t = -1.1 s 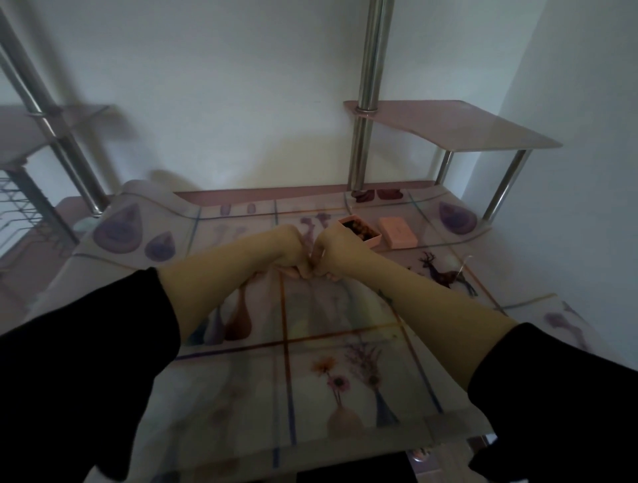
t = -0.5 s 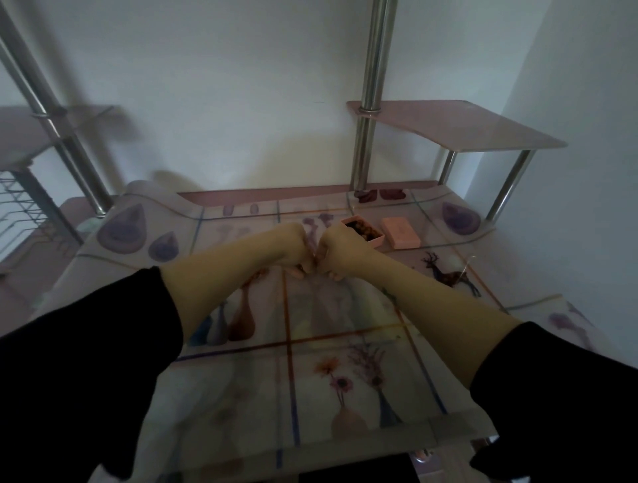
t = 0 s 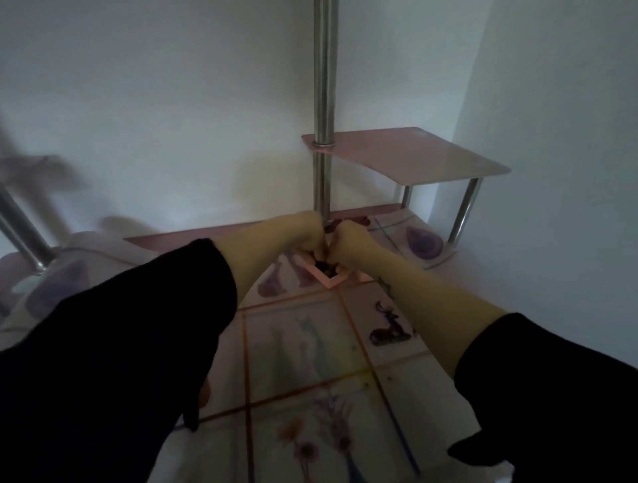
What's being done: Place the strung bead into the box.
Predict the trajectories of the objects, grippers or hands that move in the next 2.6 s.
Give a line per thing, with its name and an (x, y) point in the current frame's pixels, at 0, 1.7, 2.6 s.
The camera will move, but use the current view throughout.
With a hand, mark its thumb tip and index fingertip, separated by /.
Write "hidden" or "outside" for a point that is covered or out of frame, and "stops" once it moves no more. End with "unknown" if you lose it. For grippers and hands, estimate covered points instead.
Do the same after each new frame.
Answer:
left hand: (336, 244)/(329, 245) (313, 261)/(319, 260) (201, 310)/(198, 313)
right hand: (324, 256)/(332, 248) (312, 273)/(326, 262) (220, 301)/(234, 290)

